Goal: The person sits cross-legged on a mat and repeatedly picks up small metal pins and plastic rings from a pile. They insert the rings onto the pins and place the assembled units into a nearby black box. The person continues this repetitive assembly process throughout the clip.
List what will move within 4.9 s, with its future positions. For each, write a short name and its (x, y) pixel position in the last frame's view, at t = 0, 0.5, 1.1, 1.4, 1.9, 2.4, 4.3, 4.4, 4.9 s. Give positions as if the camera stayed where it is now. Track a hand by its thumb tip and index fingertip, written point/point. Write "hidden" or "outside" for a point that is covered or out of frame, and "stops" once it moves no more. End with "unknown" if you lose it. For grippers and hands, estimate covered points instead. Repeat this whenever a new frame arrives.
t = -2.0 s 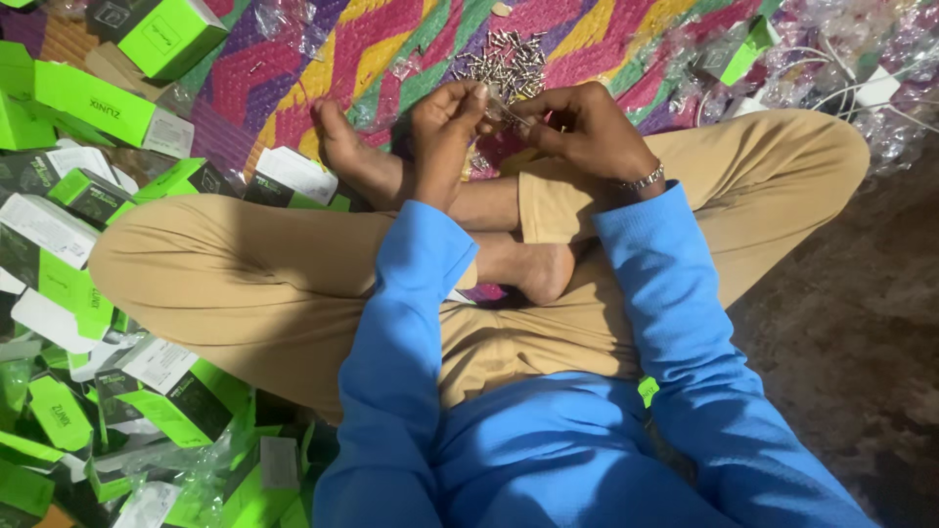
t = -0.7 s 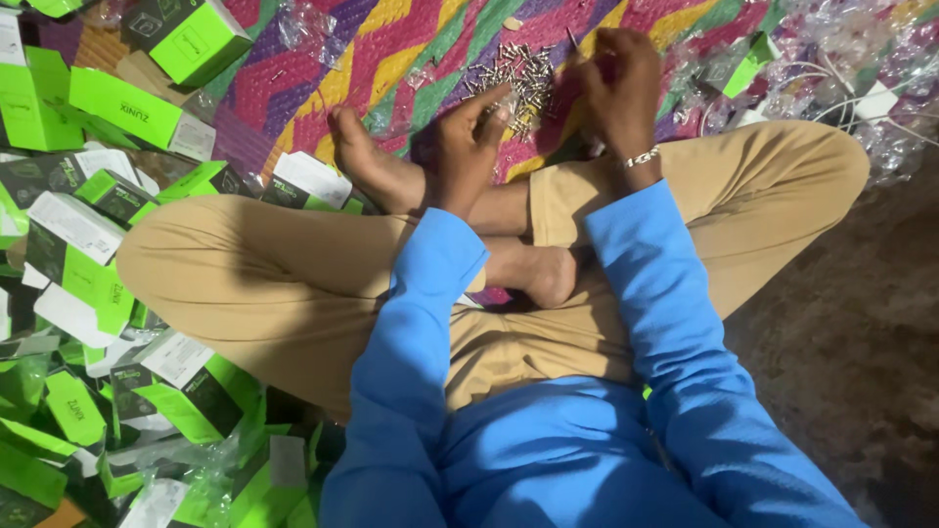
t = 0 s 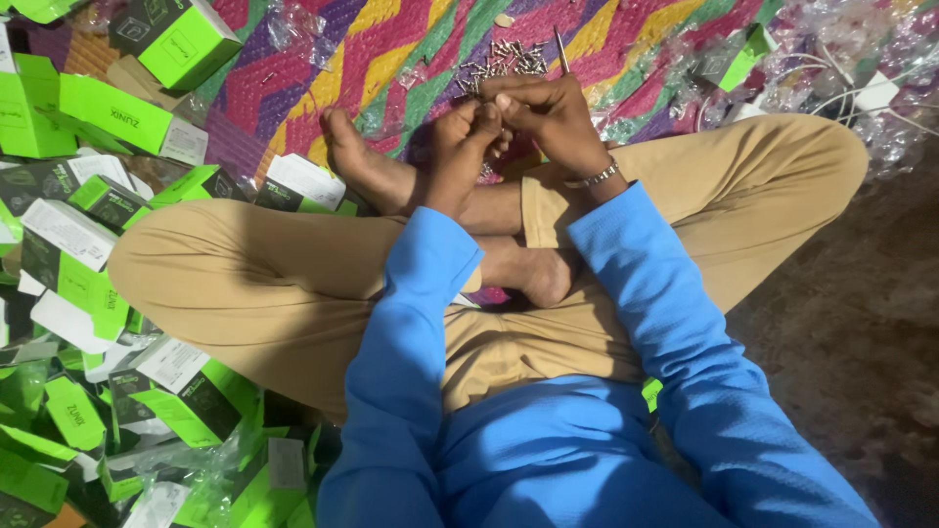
small clear plastic packet: (496, 106) (510, 104) (536, 171) (507, 120) (493, 100) (497, 104) hidden hidden hidden
left hand: (499, 104)/(509, 120) (510, 115)/(506, 142) (541, 171)/(530, 189) (504, 114)/(509, 133) (506, 100)/(495, 93) (493, 105)/(494, 90) unknown
right hand: (499, 102)/(488, 94) (513, 99)/(506, 112) (574, 42)/(567, 62) (567, 30)/(552, 58) (584, 36)/(576, 49) (627, 13)/(612, 29) (525, 213)/(533, 212) (537, 197)/(546, 200) (628, 106)/(634, 107)

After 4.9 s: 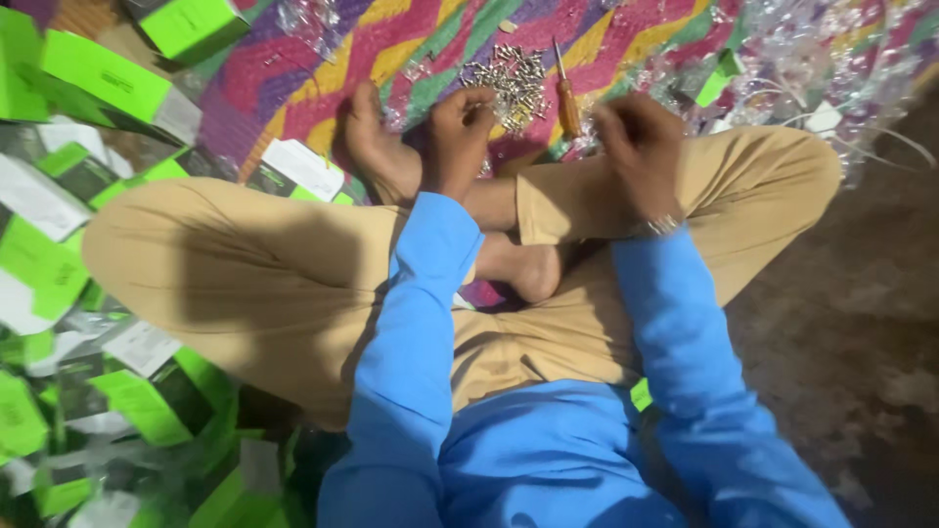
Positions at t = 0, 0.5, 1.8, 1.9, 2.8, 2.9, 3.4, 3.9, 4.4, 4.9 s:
screwdriver with orange-brown handle: (565, 91) (565, 91) (565, 91) (565, 91) (530, 93) (515, 101) (510, 110) (542, 90) (574, 69) (574, 69)
small clear plastic packet: hidden (472, 112) (461, 120) (462, 118) (473, 92) (469, 95) (482, 107) (480, 114) (477, 121) (488, 125)
left hand: (489, 109)/(492, 95) (468, 115)/(458, 103) (467, 131)/(459, 109) (466, 124)/(453, 97) (464, 97)/(468, 98) (462, 95)/(468, 98) (474, 104)/(470, 99) (521, 167)/(529, 154) (493, 128)/(463, 96) (500, 133)/(505, 137)
right hand: (611, 121)/(616, 122) (492, 118)/(495, 103) (576, 64)/(597, 61) (668, 37)/(731, 26) (529, 98)/(529, 80) (512, 114)/(510, 94) (507, 124)/(505, 106) (602, 42)/(600, 54) (495, 124)/(474, 114) (505, 108)/(490, 117)

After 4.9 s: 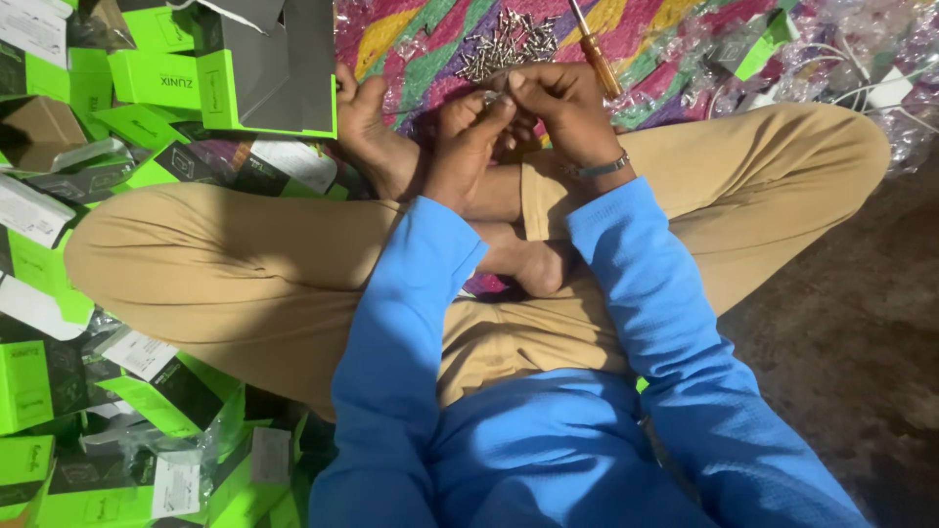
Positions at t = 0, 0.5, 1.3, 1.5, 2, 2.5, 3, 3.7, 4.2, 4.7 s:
small clear plastic packet: (497, 97) (528, 137) (489, 78) (489, 78) (459, 68) (115, 144) hidden hidden hidden hidden
left hand: (511, 104)/(517, 108) (536, 140)/(533, 148) (486, 88)/(463, 38) (486, 92)/(464, 38) (457, 73)/(472, 93) (170, 144)/(63, 137) (406, 125)/(396, 88) (421, 127)/(411, 101) (473, 138)/(448, 64) (471, 100)/(470, 52)
right hand: (515, 79)/(500, 88) outside/(612, 30) (590, 15)/(568, 29) (585, 14)/(565, 29) (617, 19)/(616, 18) (446, 167)/(442, 157) (486, 41)/(493, 16) (613, 34)/(632, 11) (580, 61)/(594, 33) (584, 42)/(587, 6)

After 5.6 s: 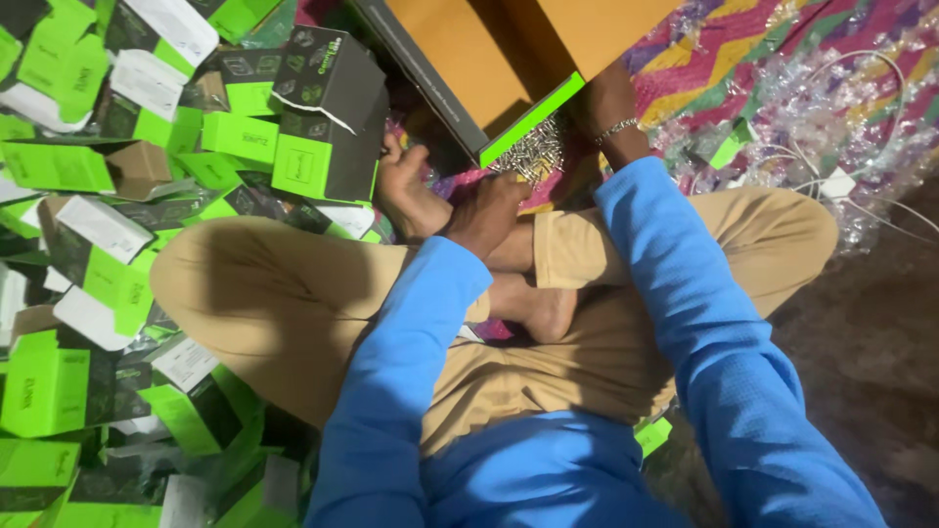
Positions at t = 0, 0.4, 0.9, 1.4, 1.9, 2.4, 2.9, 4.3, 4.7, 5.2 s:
screwdriver with orange-brown handle: (597, 118) (597, 118) (597, 118) (639, 78) (613, 96) stops
large black and green box with orange interior: (496, 62) (496, 62) (496, 62) (469, 39) (467, 9) (482, 46) stops
pile of small metal pins: (531, 150) (531, 150) (531, 150) (531, 150) (531, 150) (531, 150) (531, 150) (539, 124) (556, 85) (574, 111)
left hand: (513, 200)/(522, 199) (431, 240)/(428, 216) (422, 226)/(377, 176) (476, 130)/(471, 98) (461, 56)/(464, 18) (455, 143)/(444, 122) (507, 196)/(508, 194) (470, 137)/(472, 121) (484, 127)/(484, 114) (508, 178)/(504, 173)
right hand: (563, 77)/(570, 48) (637, 109)/(636, 93) (628, 137)/(632, 112) (617, 107)/(636, 101) (536, 129)/(535, 107) (579, 66)/(586, 63) (563, 176)/(563, 123) (499, 178)/(474, 152) (577, 133)/(558, 102) (576, 101)/(573, 92)

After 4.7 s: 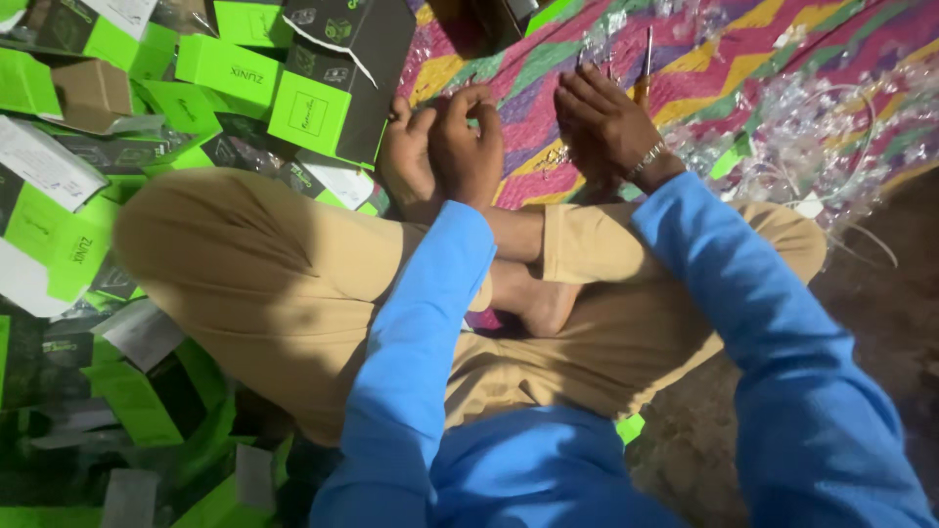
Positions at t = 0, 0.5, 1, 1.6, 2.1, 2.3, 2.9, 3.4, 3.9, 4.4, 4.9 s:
pile of small metal pins: (593, 70) (614, 100) stops
left hand: (487, 106)/(488, 92) (503, 163)/(500, 157) (510, 130)/(516, 115) (522, 123)/(520, 132) (501, 131)/(505, 136) (484, 127)/(490, 126) (475, 133)/(471, 123) (475, 136)/(477, 129) (496, 124)/(494, 128) stops
right hand: (575, 125)/(561, 90) (578, 93)/(576, 82) (534, 127)/(536, 126) (523, 134)/(527, 113) (514, 140)/(512, 128) (511, 137)/(513, 123) (502, 144)/(510, 131) (499, 139)/(497, 117) (505, 136)/(503, 125) (522, 129)/(515, 118) (529, 131)/(523, 119)

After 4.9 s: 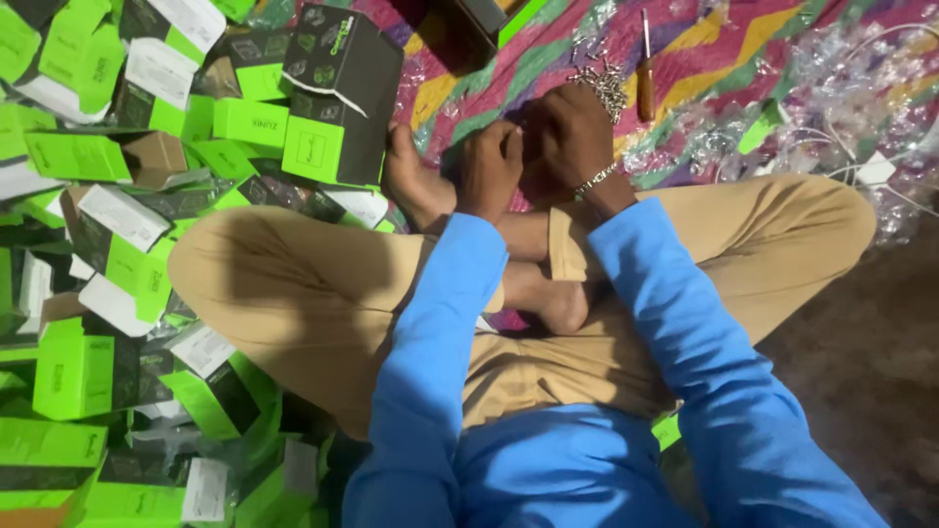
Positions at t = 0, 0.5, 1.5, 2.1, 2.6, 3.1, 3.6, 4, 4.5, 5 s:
left hand: (517, 129)/(516, 131) (516, 132)/(514, 134) (498, 116)/(498, 123) (529, 134)/(523, 126) (523, 138)/(530, 150) (496, 151)/(489, 158) (496, 131)/(492, 134) (519, 136)/(511, 132) (524, 161)/(518, 158) (506, 124)/(506, 129)
right hand: (547, 131)/(538, 120) (542, 129)/(531, 117) (584, 88)/(590, 84) (535, 119)/(532, 113) (527, 128)/(509, 126) (513, 157)/(492, 145) (501, 152)/(504, 142) (543, 118)/(549, 108) (530, 105)/(527, 90) (526, 151)/(525, 145)

